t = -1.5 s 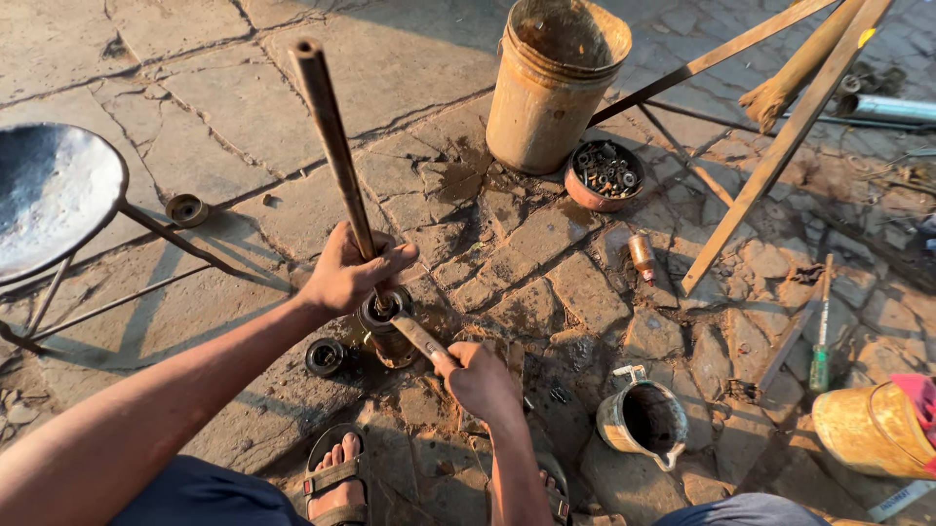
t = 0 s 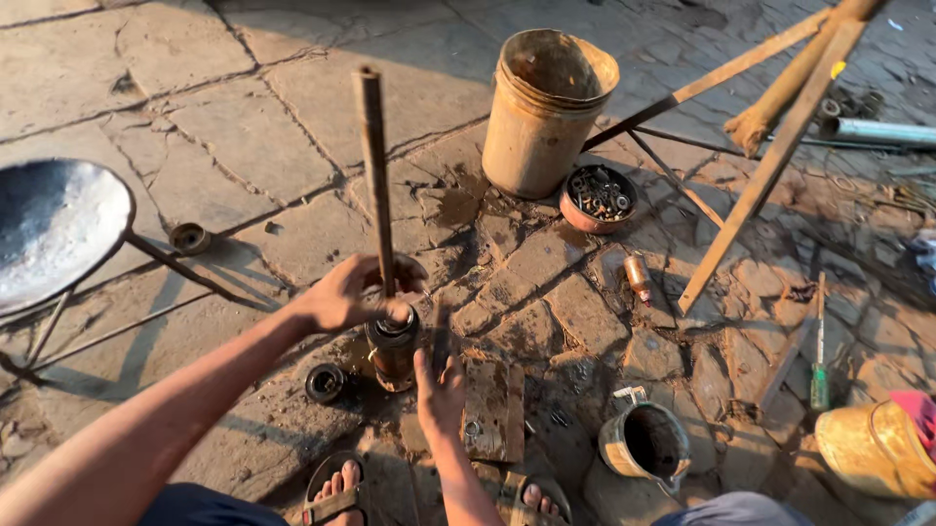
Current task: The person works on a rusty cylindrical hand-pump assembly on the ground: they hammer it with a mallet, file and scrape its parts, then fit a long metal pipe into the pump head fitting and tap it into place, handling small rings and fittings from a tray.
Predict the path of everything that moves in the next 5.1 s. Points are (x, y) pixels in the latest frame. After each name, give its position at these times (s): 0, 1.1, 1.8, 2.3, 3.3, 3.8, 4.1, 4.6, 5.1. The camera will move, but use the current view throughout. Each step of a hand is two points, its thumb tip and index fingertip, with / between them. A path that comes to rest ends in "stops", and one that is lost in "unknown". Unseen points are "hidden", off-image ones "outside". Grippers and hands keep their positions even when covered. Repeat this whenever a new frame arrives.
flat metal file: (440, 339) (441, 324) (422, 314) (414, 322) (492, 277) (457, 311) (486, 307) (474, 303) (436, 334)
left hand: (403, 301)/(402, 280) (386, 307)/(384, 295) (383, 311)/(383, 307) (387, 310)/(382, 311) (346, 127)/(352, 138) (344, 283)/(349, 275) (384, 319)/(389, 305) (370, 220)/(373, 221) (260, 372)/(241, 376)
right hand: (414, 331)/(422, 351) (418, 327)/(421, 326) (401, 332)/(413, 334) (396, 337)/(397, 331) (473, 297)/(458, 295) (461, 331)/(445, 331) (471, 330)/(466, 329) (460, 324)/(448, 314) (431, 346)/(420, 337)

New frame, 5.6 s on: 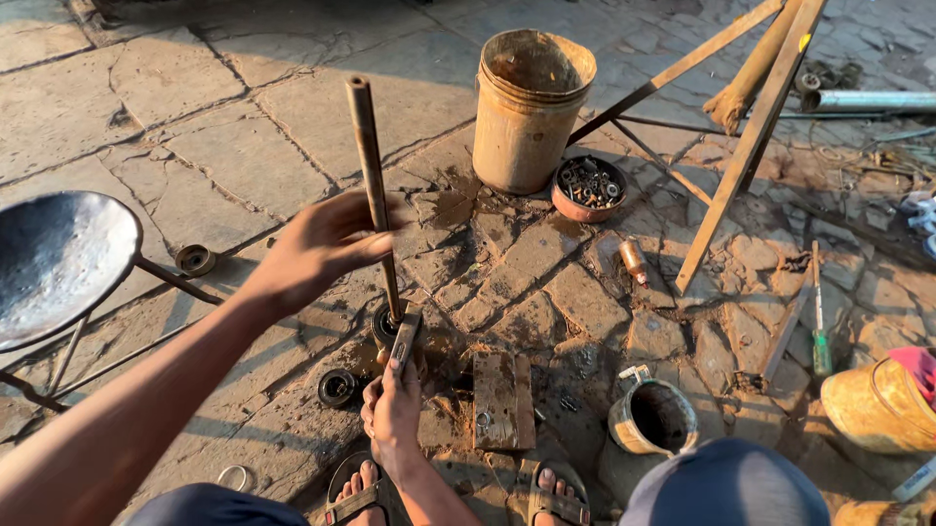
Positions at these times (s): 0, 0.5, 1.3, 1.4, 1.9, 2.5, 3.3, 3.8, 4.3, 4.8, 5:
flat metal file: (404, 343) (396, 330) (392, 330) (426, 324) (506, 344) (455, 323) (480, 317) (466, 321) (456, 327) (453, 330) (442, 325)
rusty pump assembly with long shaft: (380, 222) (305, 221) (296, 227) (293, 229) (285, 227) (295, 227) (351, 235) (351, 235) (351, 235) (346, 231) (338, 231)
round black pump stage housing: (392, 324) (392, 324) (392, 324) (392, 324) (392, 324) (392, 324) (383, 321) (247, 13) (280, 399) (285, 407) (285, 407)
left hand: (387, 247)/(392, 227) (335, 188)/(330, 233) (320, 188)/(314, 233) (320, 190)/(315, 235) (309, 186)/(305, 232) (331, 190)/(325, 234) (391, 355)/(379, 296) (269, 129)/(260, 35) (317, 403)/(280, 381) (390, 359)/(375, 310) (395, 351)/(379, 319)
right hand: (392, 342)/(376, 343) (394, 313)/(372, 332) (398, 298)/(388, 325) (419, 296)/(395, 329) (448, 304)/(423, 330) (448, 316)/(425, 329) (451, 315)/(450, 332) (434, 326)/(435, 343) (422, 340)/(434, 354) (419, 342)/(422, 359) (424, 343)/(425, 367)

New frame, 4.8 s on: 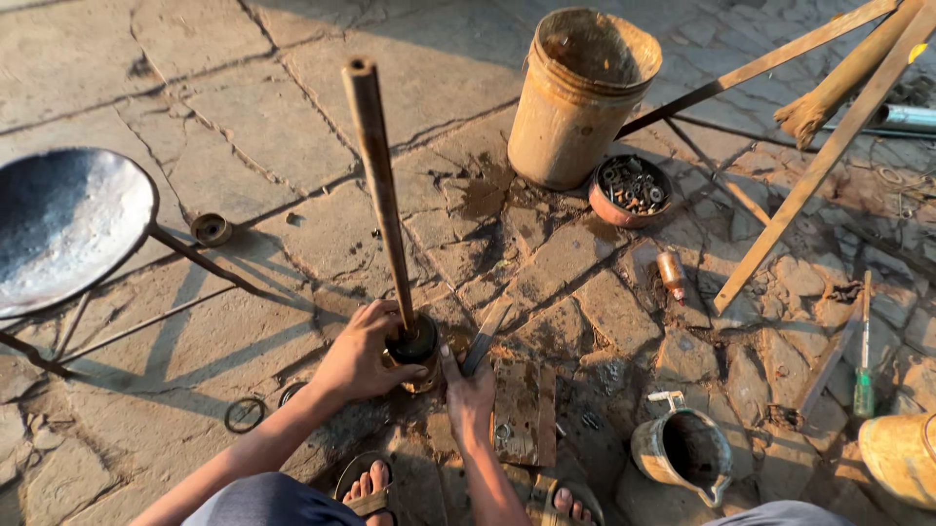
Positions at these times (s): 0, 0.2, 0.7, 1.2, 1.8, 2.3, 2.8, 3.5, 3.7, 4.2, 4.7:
flat metal file: (484, 339) (472, 331) (466, 329) (466, 327) (469, 338) (469, 331) (502, 326) (488, 333) (486, 336) (467, 335) (475, 331)
rusty pump assembly with long shaft: (389, 231) (378, 228) (368, 221) (372, 246) (387, 248) (375, 237) (366, 239) (366, 239) (366, 239) (324, 244) (288, 269)
dark impeller disc: (411, 338) (410, 335) (400, 315) (367, 224) (312, 326) (287, 373) (297, 312) stops
round black pump stage housing: hidden hidden hidden (410, 338) (410, 338) (410, 338) (408, 324) (280, 327) (304, 351) (319, 354) (319, 354)
left hand: (420, 371)/(408, 316) (424, 360)/(409, 323) (417, 340)/(411, 303) (388, 279)/(377, 200) (85, 117)/outside (336, 380)/(292, 336) (444, 348)/(431, 289) (331, 336)/(307, 300) (348, 353)/(292, 307) (419, 365)/(415, 318) (415, 376)/(409, 328)
right hand: (446, 349)/(448, 366) (452, 350)/(450, 374) (452, 352)/(449, 376) (429, 341)/(445, 353) (427, 334)/(439, 335) (430, 344)/(437, 348) (473, 343)/(475, 335) (454, 348)/(466, 354) (453, 351)/(465, 363) (433, 338)/(442, 352) (429, 325)/(435, 336)

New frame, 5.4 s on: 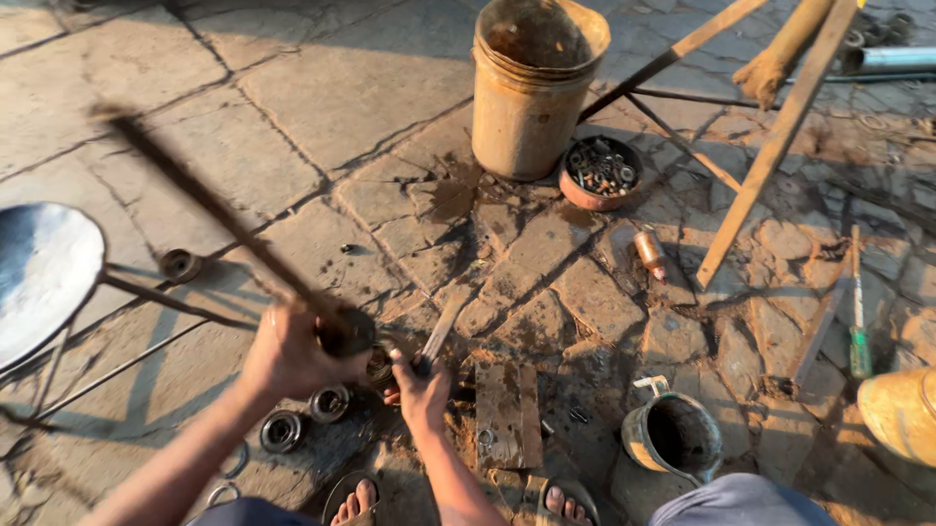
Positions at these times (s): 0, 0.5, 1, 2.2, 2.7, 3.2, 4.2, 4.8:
flat metal file: (440, 330) (442, 328) (442, 329) (454, 338) (451, 347) (438, 342) (424, 343) (416, 356)
rusty pump assembly with long shaft: (260, 254) (323, 261) (329, 251) (320, 243) (317, 245) (288, 248) (257, 262) (291, 275)
dark impeller disc: (345, 330) (296, 361) (255, 387) (287, 387) stops
round black pump stage housing: (380, 364) (374, 359) (375, 357) hidden (279, 421) (269, 430) stops
left hand: (365, 355)/(348, 320) outside (288, 389)/(268, 373) unknown
right hand: (390, 337)/(406, 347) (394, 338)/(407, 346) (401, 346)/(413, 358) (416, 355)/(431, 361) (419, 369)/(429, 372) (405, 363)/(417, 371) (401, 353)/(402, 374) (384, 365)/(390, 371)

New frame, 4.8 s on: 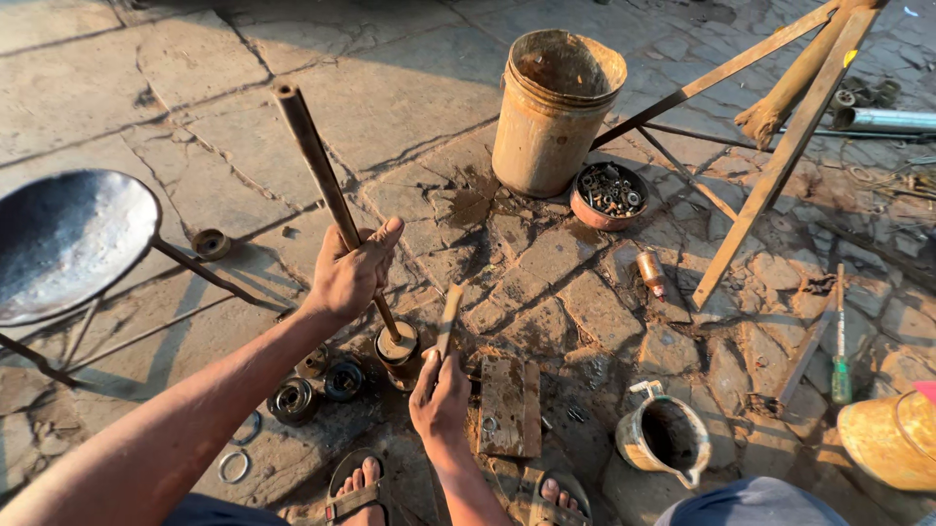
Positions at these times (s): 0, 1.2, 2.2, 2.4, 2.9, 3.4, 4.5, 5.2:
flat metal file: (448, 324) (434, 334) (418, 348) (483, 374) (417, 348) (490, 365) (486, 339) (444, 331)
rusty pump assembly with long shaft: (351, 241) (327, 228) (304, 229) (299, 232) (295, 232) (291, 230) (298, 230) (307, 240)
left hand: (396, 223)/(380, 271) (364, 207)/(362, 259) (352, 219)/(349, 261) (344, 219)/(336, 258) (340, 220)/(337, 257) (343, 221)/(334, 264) (344, 217)/(338, 263) (395, 358)/(376, 326)
right hand: (420, 328)/(422, 336) (428, 300)/(402, 321) (416, 322)/(399, 351) (462, 318)/(433, 342) (418, 319)/(395, 355) (466, 314)/(433, 342) (472, 308)/(442, 335) (392, 302)/(415, 335)

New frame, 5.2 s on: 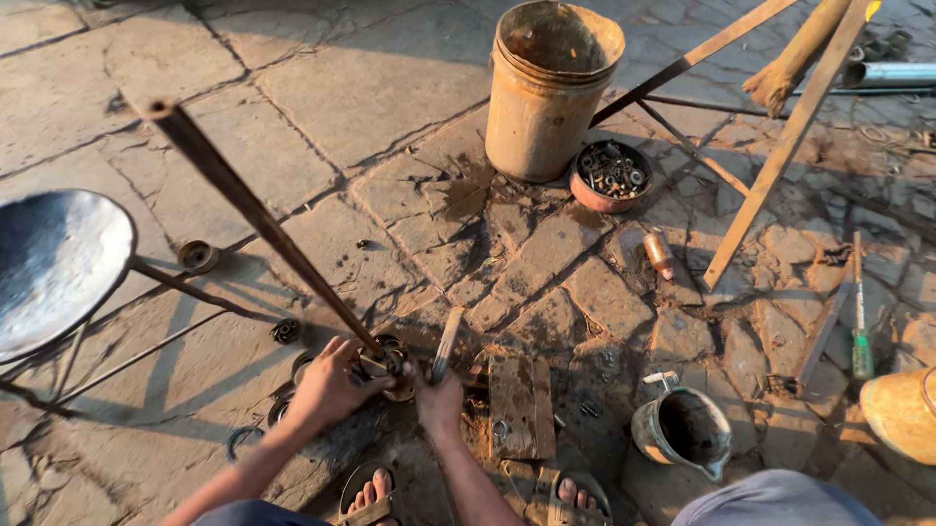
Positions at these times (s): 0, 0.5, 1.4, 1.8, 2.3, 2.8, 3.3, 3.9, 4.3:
flat metal file: (446, 345) (454, 340) (409, 365) (409, 368) (409, 369) (417, 368) (395, 379) (438, 368) (409, 315)
rusty pump assembly with long shaft: (290, 254) (232, 279) (226, 278) (222, 298) (224, 295) (231, 251) (227, 245) (296, 220) (318, 241)
left hand: (396, 371)/(374, 337) (396, 366)/(378, 349) (390, 375)/(375, 342) (386, 378)/(371, 346) (384, 382)/(362, 354) (381, 369)/(361, 345) (366, 352)/(373, 339) (388, 350)/(369, 341) (398, 354)/(390, 345)
right hand: (388, 317)/(415, 351) (383, 326)/(412, 353) (415, 364)/(434, 393) (409, 356)/(427, 382) (419, 363)/(431, 378) (407, 355)/(427, 372) (407, 377)/(431, 389) (431, 355)/(427, 374) (386, 332)/(395, 317)

